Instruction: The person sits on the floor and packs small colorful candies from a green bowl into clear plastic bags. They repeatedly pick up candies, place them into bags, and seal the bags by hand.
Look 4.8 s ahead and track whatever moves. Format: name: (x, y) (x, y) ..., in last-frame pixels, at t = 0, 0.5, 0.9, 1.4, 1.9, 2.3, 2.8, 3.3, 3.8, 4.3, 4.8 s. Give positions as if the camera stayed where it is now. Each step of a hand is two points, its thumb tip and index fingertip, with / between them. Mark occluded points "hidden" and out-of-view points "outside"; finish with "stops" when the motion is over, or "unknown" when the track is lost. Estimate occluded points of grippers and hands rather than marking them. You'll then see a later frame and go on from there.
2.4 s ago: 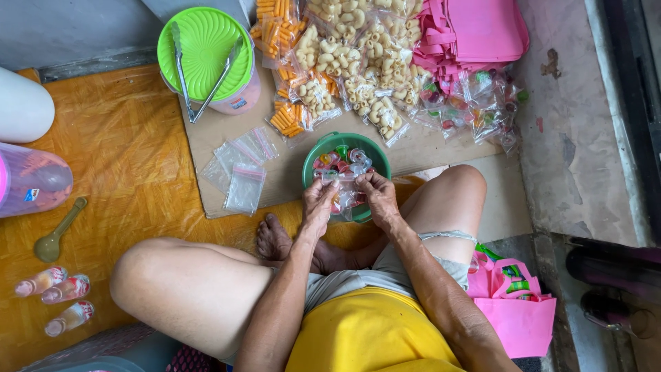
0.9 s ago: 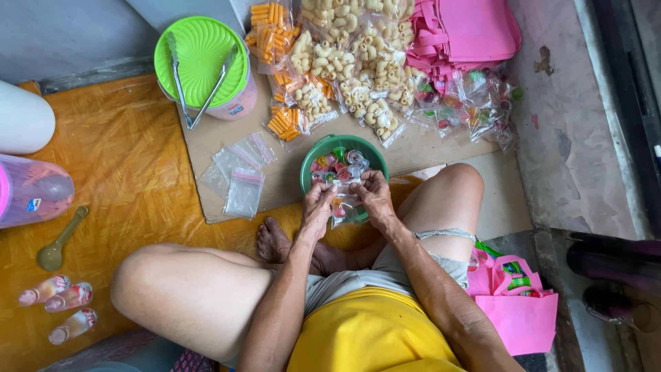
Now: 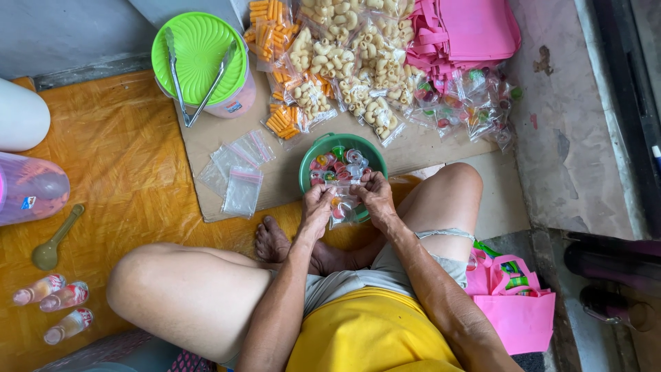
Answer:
clear zip bag of jelly candies: (344, 202) (345, 203) (347, 202) (347, 199) (348, 196) (345, 195) (352, 188) (478, 74) stops
left hand: (336, 187)/(338, 188) (340, 188)/(342, 191) (340, 188)/(341, 192) (347, 190)/(335, 181) (337, 190)/(324, 180) (329, 186)/(320, 180) (347, 183)/(348, 185) (258, 188)/(253, 187) (256, 186)/(247, 183) (246, 180)/(250, 186) (228, 184)/(234, 191)
right hand: (351, 187)/(361, 179) (351, 188)/(359, 179) (349, 188)/(358, 179) (352, 189)/(361, 179) (356, 186)/(366, 178) (362, 180)/(369, 176) (345, 193)/(351, 182) (443, 149)/(442, 143) (411, 163)/(411, 160) (400, 167)/(402, 163) (397, 169)/(400, 164)

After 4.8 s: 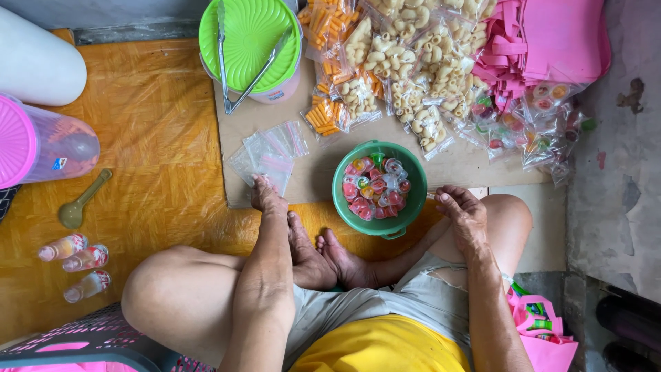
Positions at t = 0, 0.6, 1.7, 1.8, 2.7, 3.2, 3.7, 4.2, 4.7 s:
clear zip bag: (273, 176) (340, 174) (370, 215) (368, 206) (322, 199) (328, 195) stops
left hand: (256, 173)/(261, 179) (344, 164)/(335, 169) (359, 221)/(357, 220) (360, 217)/(362, 222) (330, 188)/(329, 187) (346, 189)/(338, 187) (340, 188)/(334, 190) stops
right hand: (441, 194)/(445, 187) (385, 190)/(380, 187) (370, 216)/(371, 220) (374, 216)/(376, 213) (375, 169)/(374, 164) (381, 167)/(380, 168) (387, 169)/(386, 167) stops

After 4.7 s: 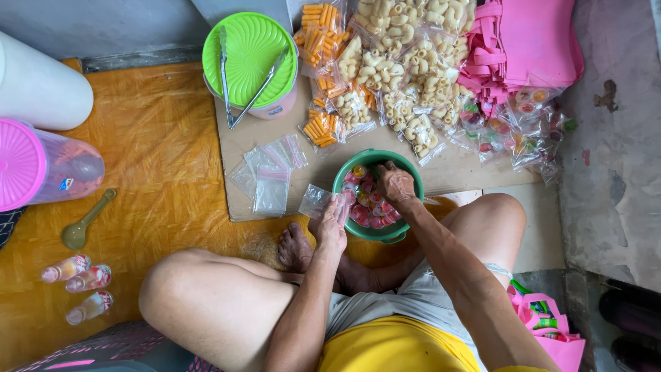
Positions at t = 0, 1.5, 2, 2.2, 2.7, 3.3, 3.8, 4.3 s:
clear zip bag: (325, 204) (336, 198) (344, 200) (338, 201) (325, 201) (334, 198) (340, 197) (342, 200)
green jelly candy: hidden (362, 208) (357, 202) (347, 199) (328, 197) (337, 194) (340, 196) hidden
orange jelly candy: hidden (365, 171) (365, 171) (365, 171) (363, 186) (362, 204) (356, 203) (344, 209)
left hand: (339, 195)/(335, 199) (348, 197)/(343, 197) (357, 198)/(348, 192) (349, 197)/(340, 193) (339, 195)/(335, 193) (349, 194)/(344, 191) (364, 197)/(351, 188) (340, 190)/(345, 186)
right hand: (380, 177)/(379, 172) (357, 212)/(362, 201) (367, 209)/(364, 207) (364, 201)/(359, 196) (355, 173)/(364, 169) (366, 211)/(361, 196) (363, 208)/(357, 206) (356, 213)/(354, 214)

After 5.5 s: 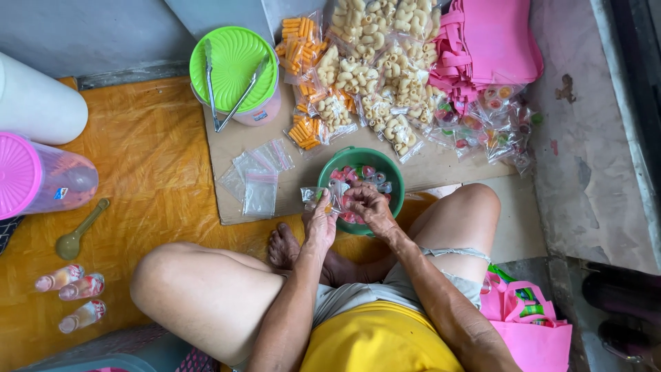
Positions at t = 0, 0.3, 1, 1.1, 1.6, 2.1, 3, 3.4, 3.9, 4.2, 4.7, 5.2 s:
clear zip bag: (323, 199) (325, 198) (327, 195) (328, 196) (340, 197) (352, 214) (354, 209) stops
green jelly candy: hidden hidden (322, 192) (323, 193) (338, 192) (345, 217) (344, 214) (343, 211) (345, 212) (350, 215) hidden hidden
orange jelly candy: (327, 210) (330, 209) (335, 207) (336, 206) (339, 205) (355, 222) (359, 214) (357, 213) (358, 212) (361, 215) hidden hidden
red jelly candy: (346, 202) (352, 199) (342, 196) (342, 197) hidden hidden (369, 215) (368, 215) (367, 217) hidden hidden hidden
left hand: (329, 189)/(325, 191) (330, 189)/(328, 192) (332, 187)/(330, 185) (334, 189)/(331, 186) (338, 191)/(335, 189) (360, 201)/(357, 201) (349, 191)/(350, 195) (345, 192)/(348, 198) (348, 191)/(350, 200) (354, 195)/(355, 202) (351, 199)/(350, 200) (350, 198)/(338, 191)
right hand: (347, 202)/(346, 191) (353, 198)/(351, 193) (353, 199)/(349, 196) (354, 198)/(347, 197) (363, 192)/(361, 197) (363, 199)/(361, 202) (367, 195)/(374, 188) (367, 195)/(373, 187) (361, 197)/(370, 190) (360, 197)/(370, 191) (359, 202)/(368, 193) (368, 197)/(377, 191)

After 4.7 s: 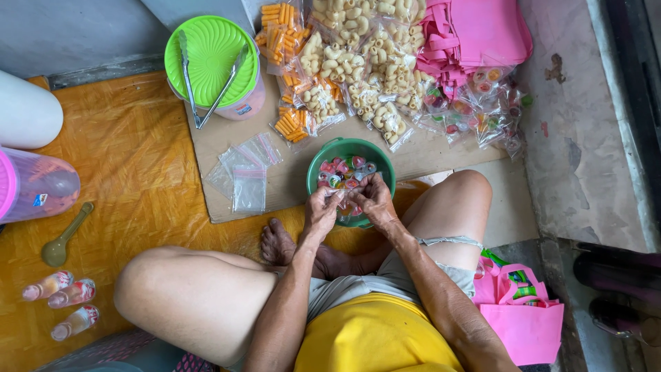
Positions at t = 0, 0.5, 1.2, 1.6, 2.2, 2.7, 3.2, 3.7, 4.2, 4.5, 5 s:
clear zip bag: (349, 202) (350, 203) (345, 208) (351, 197) (489, 120) stops
clear zip bag: hidden hidden hidden hidden hidden (248, 179) (304, 170) (336, 191) (340, 168) (297, 193) (298, 187)
green jelly candy: hidden hidden (339, 214) (352, 210) (492, 108) stops
left hand: (341, 192)/(341, 193) (340, 191)/(327, 184) (331, 188)/(325, 187) (322, 189)/(319, 183) (263, 181)/(254, 183) (248, 178)/(251, 181) (308, 174)/(305, 175) (332, 201)/(329, 202) (321, 181)/(328, 198) (295, 181)/(301, 178) (312, 184)/(306, 182)
right hand: (349, 195)/(359, 185) (359, 189)/(367, 182) (362, 189)/(369, 182) (354, 198)/(361, 191) (425, 162)/(424, 161) (410, 161)/(410, 162) (341, 184)/(340, 179) (350, 202)/(349, 200) (364, 174)/(362, 164) (341, 200)/(333, 184) (336, 222)/(341, 210)

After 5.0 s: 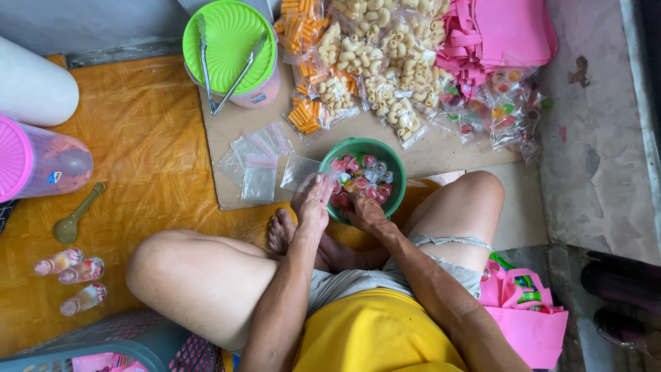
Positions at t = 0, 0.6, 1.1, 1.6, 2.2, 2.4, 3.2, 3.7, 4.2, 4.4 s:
clear zip bag: (307, 178) (321, 178) (326, 183) (300, 182) (306, 184) (306, 181) (319, 177) (304, 175) stops
pink jelly candy: hidden (345, 186) (339, 183) hidden hidden hidden (324, 174) hidden hidden hidden
green jelly candy: hidden hidden hidden hidden hidden (348, 177) (337, 181) (313, 179) stops
left hand: (321, 175)/(315, 173) (335, 179)/(327, 178) (341, 176)/(330, 172) (317, 171)/(308, 170) (319, 172)/(312, 172) (319, 171)/(312, 171) (331, 172)/(319, 165) (311, 165)/(303, 161) (307, 168)/(302, 168) (306, 169)/(301, 167)
right hand: (343, 215)/(348, 203) (342, 192)/(349, 184) (348, 187)/(344, 183) (342, 180)/(341, 175) (347, 189)/(348, 187) (347, 186)/(353, 174) (341, 188)/(343, 184) (347, 163)/(343, 158) (336, 182)/(334, 177) (336, 186)/(337, 177)

